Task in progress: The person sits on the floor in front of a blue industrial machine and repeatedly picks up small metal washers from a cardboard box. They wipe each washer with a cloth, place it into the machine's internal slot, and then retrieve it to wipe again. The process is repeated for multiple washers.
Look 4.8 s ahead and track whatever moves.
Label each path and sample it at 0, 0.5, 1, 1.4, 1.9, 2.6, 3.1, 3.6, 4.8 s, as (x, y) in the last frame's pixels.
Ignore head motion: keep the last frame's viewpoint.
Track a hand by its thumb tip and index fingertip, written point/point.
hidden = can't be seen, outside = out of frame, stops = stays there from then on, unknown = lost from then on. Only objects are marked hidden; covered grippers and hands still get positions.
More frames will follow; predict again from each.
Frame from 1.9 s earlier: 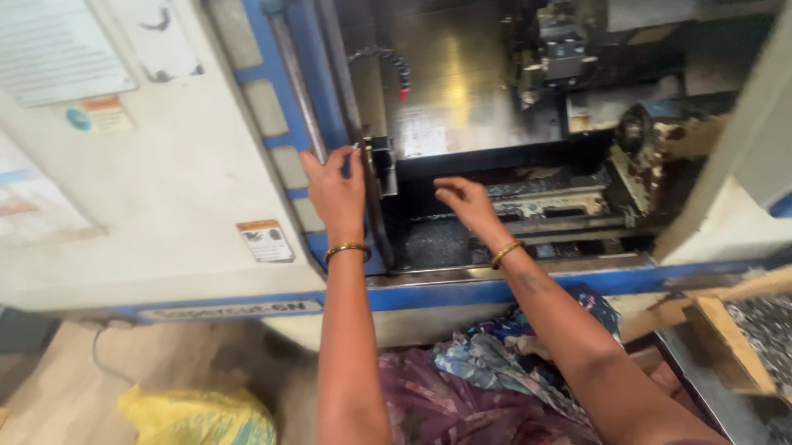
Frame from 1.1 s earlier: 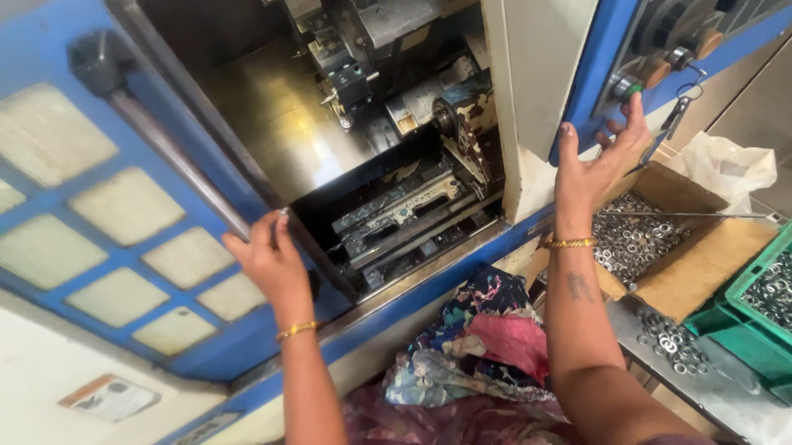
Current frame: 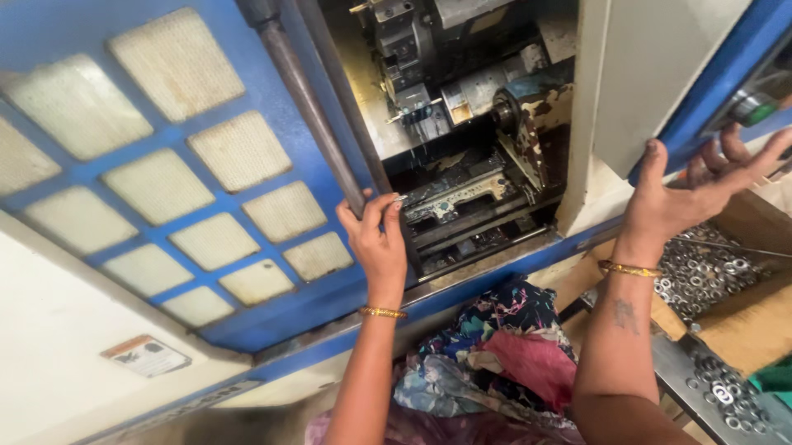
blue sliding machine door: (106, 247) (147, 242) (258, 189) (294, 172) (311, 167) (316, 155) stops
pink and white wiping cloth: (532, 365) (532, 365) (532, 365) (532, 365) (532, 365) (532, 365) (532, 365) (485, 318) (434, 315)
small metal washer: (401, 199) (441, 192) (543, 183) (573, 188) (584, 198) (552, 282) (531, 339) (464, 297) (415, 304)
left hand: (396, 202)/(391, 196) (434, 195)/(431, 189) (534, 183)/(534, 176) (568, 191)/(566, 185) (581, 200)/(578, 193) (556, 267)/(551, 262) (531, 343)/(527, 341) (461, 300)/(459, 298) (416, 312)/(415, 312)
right hand: (654, 161)/(769, 155) (649, 167)/(756, 163) (630, 165)/(754, 142) (627, 155)/(750, 135) (627, 155)/(748, 133) (606, 211)/(683, 181) (551, 315)/(539, 279) (522, 303)/(508, 293) (438, 284)/(421, 295)

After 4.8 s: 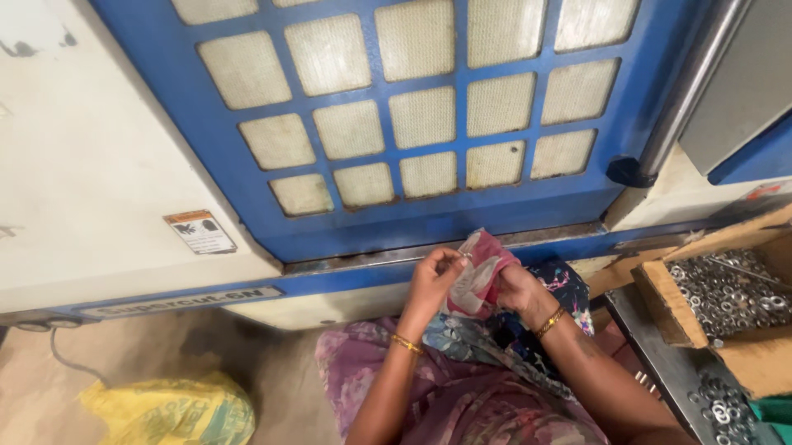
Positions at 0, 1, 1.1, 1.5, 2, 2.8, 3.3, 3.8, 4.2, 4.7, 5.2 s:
pink and white wiping cloth: (478, 272) (490, 260) (489, 264) (485, 247) (485, 254) (492, 256) (492, 256) (497, 247) (495, 252) stops
small metal washer: (465, 256) hidden hidden hidden hidden hidden hidden hidden hidden (487, 258) (487, 258)
left hand: (465, 263)/(462, 263) (485, 289)/(475, 263) (478, 282)/(475, 276) (480, 248)/(467, 233) (472, 252)/(476, 249) (475, 259)/(472, 259) (472, 256)/(469, 253) (465, 248)/(467, 251) (468, 261)/(461, 220) (480, 271)/(481, 255) (481, 267)/(479, 249)
right hand: (485, 246)/(465, 253) (496, 241)/(484, 224) (500, 242)/(486, 221) (484, 256)/(478, 225) (482, 260)/(480, 243) (475, 268)/(474, 242) (487, 261)/(491, 240) (490, 266)/(488, 250) (500, 261)/(497, 246) (493, 260)/(493, 264) (493, 263)/(484, 238)

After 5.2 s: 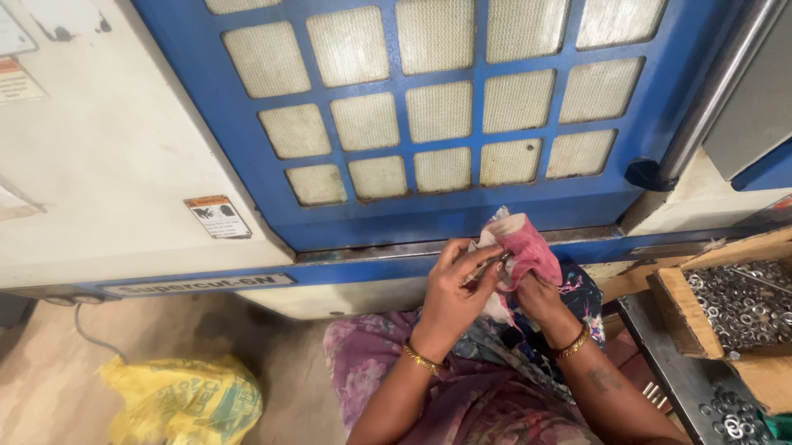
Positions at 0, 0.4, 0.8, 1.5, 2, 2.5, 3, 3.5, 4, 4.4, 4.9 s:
pink and white wiping cloth: (516, 253) (514, 251) (519, 260) (520, 262) (517, 264) (522, 257) (522, 255) (513, 250) (474, 299) (477, 304) (475, 309)
small metal washer: (505, 256) (498, 256) (485, 250) (489, 245) (494, 256) (498, 255) (502, 254) (494, 246) (480, 247) (491, 248) (502, 252)
left hand: (498, 265)/(497, 246) (492, 267)/(490, 253) (485, 260)/(484, 257) (493, 257)/(490, 253) (497, 261)/(493, 245) (503, 269)/(491, 228) (493, 264)/(496, 252) (486, 254)/(484, 243) (476, 251)/(478, 245) (487, 256)/(485, 242) (492, 260)/(496, 248)
right hand: (510, 262)/(502, 237) (515, 268)/(504, 260) (493, 265)/(492, 274) (498, 262)/(496, 244) (502, 263)/(498, 255) (514, 258)/(510, 247) (512, 261)/(511, 249) (509, 255)/(500, 248) (519, 248)/(513, 233) (503, 257)/(499, 248) (511, 252)/(509, 245)

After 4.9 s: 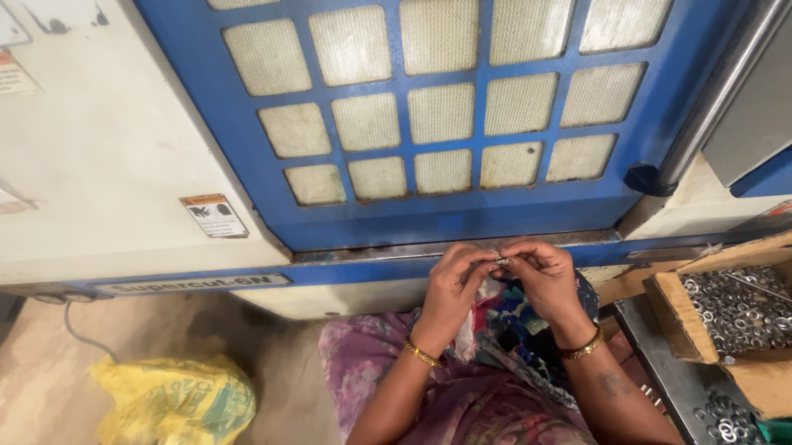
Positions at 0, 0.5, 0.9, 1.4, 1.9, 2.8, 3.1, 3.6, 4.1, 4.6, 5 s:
pink and white wiping cloth: (474, 315) (479, 322) (477, 326) (479, 329) (482, 330) (488, 324) (488, 328) (497, 325) (495, 339) (493, 341) (495, 347)
small metal washer: (501, 258) (498, 254) (502, 255) (511, 257) (513, 256) (533, 259) (527, 261) (523, 255) (514, 256) (513, 260) (536, 260)
left hand: (492, 266)/(495, 254) (501, 264)/(494, 256) (502, 267)/(501, 252) (505, 273)/(510, 257) (499, 262)/(511, 255) (523, 277)/(520, 262) (517, 272)/(518, 248) (503, 272)/(506, 240) (488, 283)/(504, 254) (487, 285)/(508, 247) (494, 288)/(518, 253)
right hand: (509, 258)/(508, 251) (501, 263)/(498, 245) (503, 265)/(500, 244) (513, 259)/(506, 255) (509, 267)/(511, 244) (531, 266)/(536, 247) (525, 268)/(527, 249) (523, 264)/(522, 245) (516, 266)/(513, 246) (513, 270)/(510, 251) (511, 274)/(510, 262)

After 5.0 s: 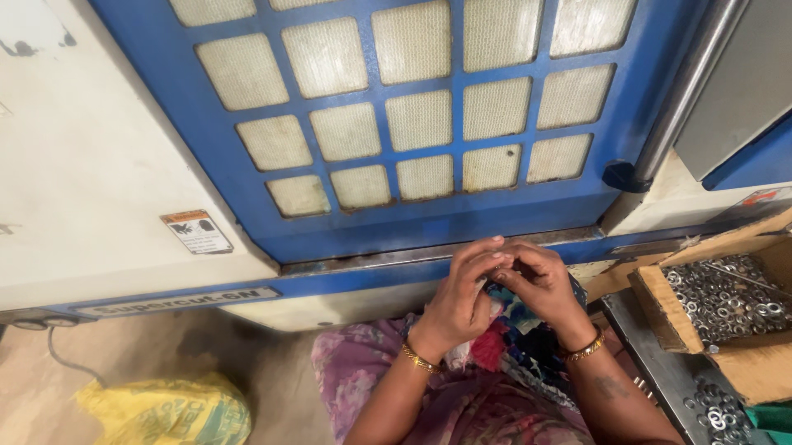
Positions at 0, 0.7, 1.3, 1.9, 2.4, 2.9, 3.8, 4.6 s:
pink and white wiping cloth: (481, 347) (506, 349) (631, 368) (742, 424) (749, 436) (771, 441) (693, 328) (715, 400)
small metal washer: (519, 259) (561, 257) (727, 310) outside outside hidden hidden hidden
left hand: (479, 288)/(500, 253) (505, 283)/(532, 261) (711, 347)/(685, 324) outside outside outside (696, 309)/(694, 301) (734, 395)/(733, 375)
right hand: (497, 273)/(495, 261) (559, 265)/(566, 243) (731, 319)/(732, 300) outside outside outside (681, 346)/(712, 300) outside

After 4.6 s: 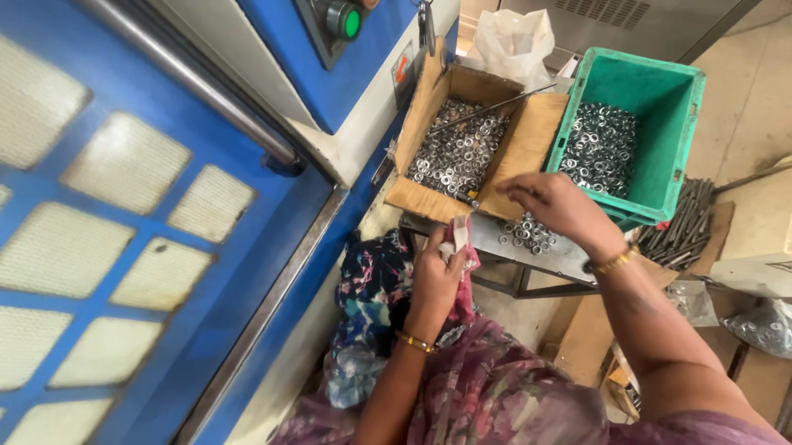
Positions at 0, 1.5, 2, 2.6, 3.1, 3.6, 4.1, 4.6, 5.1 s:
pink and white wiping cloth: (460, 262) (422, 253) (406, 261) (373, 280) (319, 307) (143, 273) (71, 260) stops
small metal washer: hidden (433, 219) (417, 230) (394, 232) (361, 235) (263, 201) (221, 177) (112, 124) (101, 128)
left hand: (464, 248)/(455, 233) (424, 231)/(417, 219) (407, 240)/(400, 230) (361, 262)/(355, 256) (301, 284)/(294, 280) (132, 259)/(122, 260) (59, 210)/(46, 215) (65, 209)/(51, 219) (67, 210)/(51, 221)
right hand: (510, 200)/(502, 191) (445, 214)/(436, 208) (429, 226)/(420, 222) (405, 235)/(398, 218) (370, 237)/(364, 226) (271, 205)/(247, 180) (228, 185)/(208, 161) (121, 139)/(91, 110) (108, 137)/(80, 110)

